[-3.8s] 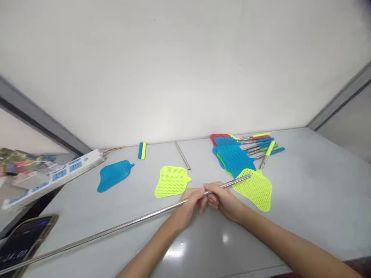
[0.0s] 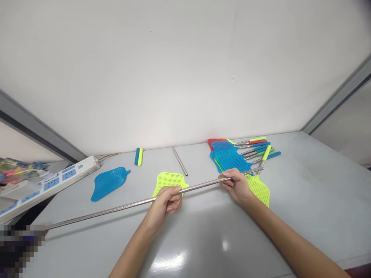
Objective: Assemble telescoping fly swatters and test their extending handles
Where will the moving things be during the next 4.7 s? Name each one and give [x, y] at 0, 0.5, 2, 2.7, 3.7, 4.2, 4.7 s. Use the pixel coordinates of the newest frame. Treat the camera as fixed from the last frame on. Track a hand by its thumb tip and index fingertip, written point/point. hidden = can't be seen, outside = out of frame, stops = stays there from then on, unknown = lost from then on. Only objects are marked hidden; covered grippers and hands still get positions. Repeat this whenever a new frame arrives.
long telescoping metal rod: [154, 199] [161, 203] [185, 198] [215, 183] [261, 169] [265, 165] [270, 165]
neon yellow swatter head: [169, 182] [169, 182] [169, 182] [169, 182] [170, 183] [162, 177] [164, 176]
left hand: [181, 187]/[168, 203] [189, 191]/[178, 207] [191, 188]/[195, 206] [163, 177]/[168, 189] [176, 196]/[177, 182] [165, 187]/[170, 171] [166, 185]/[173, 170]
right hand: [224, 173]/[236, 183] [216, 181]/[223, 199] [204, 186]/[205, 208] [224, 175]/[221, 184] [240, 158]/[236, 169] [243, 159]/[242, 167] [246, 158]/[245, 165]

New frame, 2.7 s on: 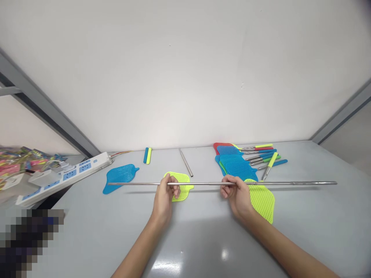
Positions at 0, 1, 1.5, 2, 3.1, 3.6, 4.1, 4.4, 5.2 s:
long telescoping metal rod: [220, 184] [266, 174] [270, 170] [275, 171] [284, 174] [285, 186] [284, 184] [283, 185] [274, 180]
neon yellow swatter head: [179, 186] [177, 181] [170, 174] [172, 174] [167, 183] [171, 186] [171, 192] [170, 193] [160, 213]
left hand: [171, 175]/[176, 186] [182, 194]/[183, 181] [172, 184]/[177, 170] [173, 183]/[180, 170] [174, 189]/[188, 177] [183, 193]/[195, 180] [185, 195]/[196, 189] [186, 194]/[195, 186] [204, 190]/[201, 210]
right hand: [229, 177]/[226, 185] [246, 162]/[241, 172] [248, 163]/[247, 171] [252, 162]/[250, 169] [237, 165]/[231, 175] [214, 180]/[217, 186] [211, 185]/[217, 190] [210, 185]/[217, 190] [210, 185]/[208, 193]

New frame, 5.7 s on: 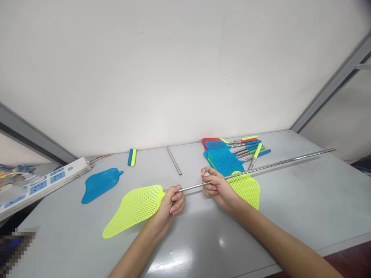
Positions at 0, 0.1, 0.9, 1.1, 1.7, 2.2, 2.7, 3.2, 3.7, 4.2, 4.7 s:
long telescoping metal rod: [252, 171] [252, 171] [258, 174] [259, 182] [249, 180] [204, 172] [167, 187] [160, 190] [153, 198] [133, 193] [129, 194]
neon yellow swatter head: [136, 208] [134, 207] [131, 193] [125, 200] [115, 210] [62, 204] outside outside outside outside hidden
left hand: [182, 185]/[174, 201] [180, 185]/[171, 201] [160, 179]/[169, 188] [155, 181]/[165, 192] [175, 185]/[176, 205] [146, 175]/[149, 189] [151, 176]/[156, 193] [166, 177]/[172, 188] [193, 179]/[199, 191] [195, 176]/[197, 195] [191, 177]/[192, 198]
right hand: [204, 178]/[206, 175] [205, 178]/[207, 175] [207, 175]/[200, 176] [199, 180]/[194, 186] [199, 181]/[196, 189] [225, 159]/[219, 167] [229, 159]/[223, 166] [233, 162]/[231, 170] [226, 167]/[224, 175] [206, 173]/[195, 182] [255, 177]/[253, 180]

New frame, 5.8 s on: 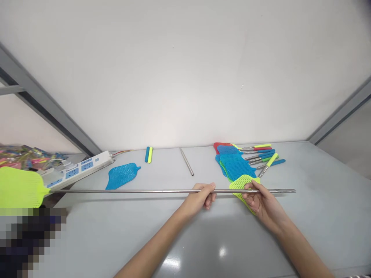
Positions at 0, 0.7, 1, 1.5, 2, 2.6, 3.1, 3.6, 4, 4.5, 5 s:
long telescoping metal rod: [173, 192] [161, 193] [150, 193] [150, 192] [158, 203] [157, 197] [155, 197] [150, 196] [162, 181] [150, 181] [146, 183]
neon yellow swatter head: [20, 189] [25, 193] hidden hidden hidden hidden hidden outside outside hidden hidden
neon yellow handle grip: [151, 154] [152, 153] [152, 152] [169, 164] [228, 185] [235, 183] [234, 186] [269, 184] [290, 180] [300, 185] [288, 194]
left hand: [214, 184]/[212, 204] [159, 161]/[158, 162] [158, 161]/[157, 161] [167, 171]/[166, 166] [231, 207]/[229, 198] [224, 184]/[226, 198] [223, 184]/[231, 195] [233, 189]/[241, 201] [221, 180]/[228, 193] [211, 176]/[219, 190] [209, 175]/[220, 178]
right hand: [253, 181]/[247, 187] [250, 180]/[247, 187] [249, 180]/[246, 188] [248, 179]/[246, 187] [242, 182]/[241, 188] [242, 179]/[237, 184] [243, 180]/[238, 181] [273, 181]/[269, 180] [307, 189]/[303, 180] [298, 170]/[298, 179] [280, 184]/[277, 177]

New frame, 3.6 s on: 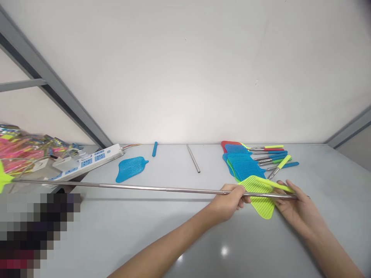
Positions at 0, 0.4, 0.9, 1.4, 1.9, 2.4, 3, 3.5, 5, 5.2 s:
long telescoping metal rod: [157, 188] [169, 175] [158, 175] [154, 176] [153, 174] [150, 173] [144, 177] [145, 181] [172, 175] [194, 174]
neon yellow swatter head: [3, 178] [13, 157] hidden hidden hidden hidden hidden hidden [58, 163] [82, 162]
neon yellow handle grip: [281, 187] [304, 184] [317, 189] [303, 197] [285, 178] [282, 183] [269, 182] [268, 181] [310, 183] [327, 181]
left hand: [241, 189]/[249, 202] [229, 179]/[236, 192] [218, 173]/[226, 188] [217, 172]/[227, 177] [213, 171]/[224, 176] [211, 171]/[223, 177] [215, 174]/[226, 180] [218, 178]/[226, 194] [204, 165]/[212, 169] [190, 161]/[201, 169]
right hand: [284, 183]/[280, 183] [323, 195]/[319, 185] [314, 174]/[314, 184] [292, 187]/[289, 180] [279, 177]/[275, 177] [266, 181]/[266, 183] [245, 179]/[248, 184] [245, 181]/[251, 186] [265, 170]/[265, 181] [273, 169]/[272, 180]

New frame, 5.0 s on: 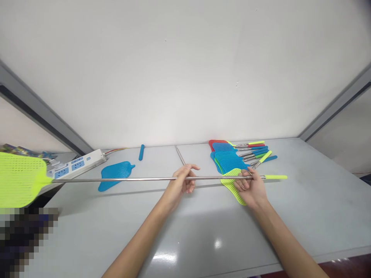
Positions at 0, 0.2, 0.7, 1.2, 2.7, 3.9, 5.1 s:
long telescoping metal rod: [159, 179] [182, 176] [206, 177] [227, 173] [225, 179] [222, 178] [231, 184]
neon yellow swatter head: [20, 180] [51, 176] [79, 184] [115, 182] [122, 191] [120, 190] [121, 196]
neon yellow handle grip: [276, 178] [288, 175] [297, 177] [321, 168] [307, 172] [294, 169] [308, 175]
left hand: [190, 166]/[199, 170] [177, 164]/[188, 170] [184, 169]/[192, 174] [178, 167]/[185, 174] [191, 178]/[186, 192] [191, 179]/[191, 193] [197, 182]/[203, 203]
right hand: [247, 167]/[248, 177] [254, 165]/[253, 175] [219, 169]/[213, 173] [216, 164]/[213, 172] [195, 175]/[200, 193] [202, 171]/[205, 188] [201, 177]/[203, 200]

